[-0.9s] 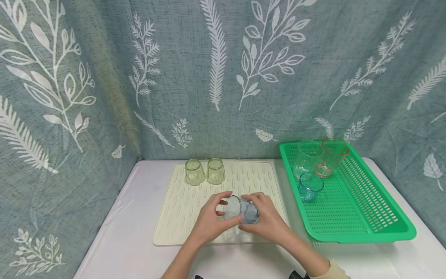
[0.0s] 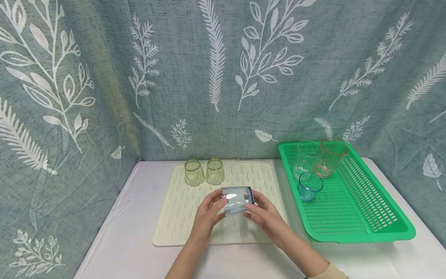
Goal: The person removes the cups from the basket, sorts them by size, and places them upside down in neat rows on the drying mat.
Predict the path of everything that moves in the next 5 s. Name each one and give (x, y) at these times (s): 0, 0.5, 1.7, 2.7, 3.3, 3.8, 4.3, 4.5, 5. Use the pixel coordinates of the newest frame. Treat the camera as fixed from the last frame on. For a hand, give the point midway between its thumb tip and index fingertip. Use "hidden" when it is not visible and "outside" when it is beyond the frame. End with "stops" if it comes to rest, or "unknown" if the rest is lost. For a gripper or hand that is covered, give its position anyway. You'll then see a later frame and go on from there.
small blue translucent cup: (238, 200) (236, 199) (241, 175) (237, 171) stops
left hand: (216, 192) (214, 192) (155, 198) (158, 200) unknown
right hand: (237, 195) (234, 196) (236, 167) (228, 165) (231, 163) (239, 162) (248, 164) (256, 164) (281, 164)

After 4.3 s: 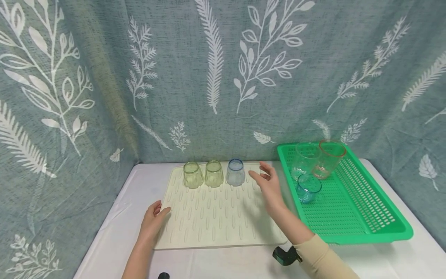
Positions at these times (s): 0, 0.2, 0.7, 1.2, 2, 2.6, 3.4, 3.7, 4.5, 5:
small blue translucent cup: (308, 188) (308, 188) (308, 188) (308, 188) (308, 188) (308, 189) (308, 189) (311, 186) (310, 171) (288, 176)
right hand: (246, 166) (255, 166) (280, 166) (303, 171) (303, 182) (299, 188) (295, 188) (297, 184) (296, 171) (275, 176)

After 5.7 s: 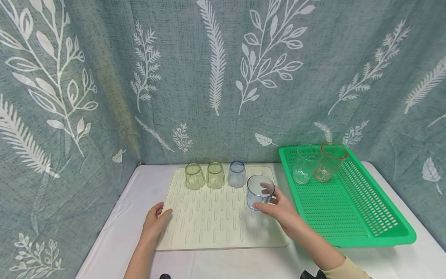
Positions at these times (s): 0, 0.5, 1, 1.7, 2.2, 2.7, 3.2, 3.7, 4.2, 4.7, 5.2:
small blue translucent cup: (260, 193) (254, 201) (246, 205) (242, 210) (243, 210) (238, 201) (237, 200) (256, 184) (262, 175) stops
left hand: (159, 204) (163, 200) (209, 197) (230, 202) (225, 200) (216, 193) (212, 193) (165, 194) (157, 203) stops
right hand: (248, 192) (242, 201) (238, 205) (232, 209) (233, 206) (236, 197) (234, 195) (251, 180) (256, 169) (252, 168) (250, 168)

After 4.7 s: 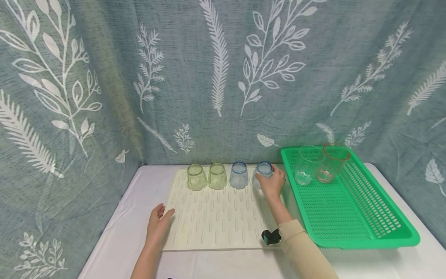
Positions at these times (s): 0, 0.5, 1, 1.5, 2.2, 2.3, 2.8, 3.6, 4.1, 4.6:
right hand: (254, 169) (252, 169) (253, 169) (252, 166) (288, 142) (297, 140) (328, 141) (327, 161) (321, 166) (320, 166)

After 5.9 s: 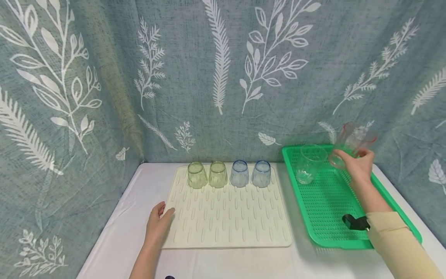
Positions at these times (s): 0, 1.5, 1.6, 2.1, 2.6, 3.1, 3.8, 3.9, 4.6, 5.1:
tall pink translucent cup: (350, 146) (286, 163) (281, 168) (263, 185) (253, 200) (248, 202) (239, 213) (238, 213) (241, 213) (235, 204)
right hand: (334, 148) (274, 169) (269, 173) (253, 191) (244, 203) (241, 206) (236, 213) (235, 214) (236, 208) (241, 199)

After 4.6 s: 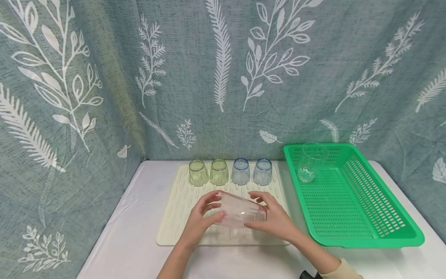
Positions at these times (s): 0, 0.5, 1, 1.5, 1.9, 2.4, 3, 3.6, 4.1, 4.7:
tall pink translucent cup: (241, 211) (235, 202) (232, 200) (227, 198) (220, 196) (211, 193) (199, 194) (191, 198) stops
left hand: (213, 198) (203, 193) (200, 193) (195, 192) (174, 193) (157, 198) (157, 200) unknown
right hand: (237, 206) (242, 197) (241, 195) (237, 191) (227, 186) (213, 181) (193, 181) (181, 187) stops

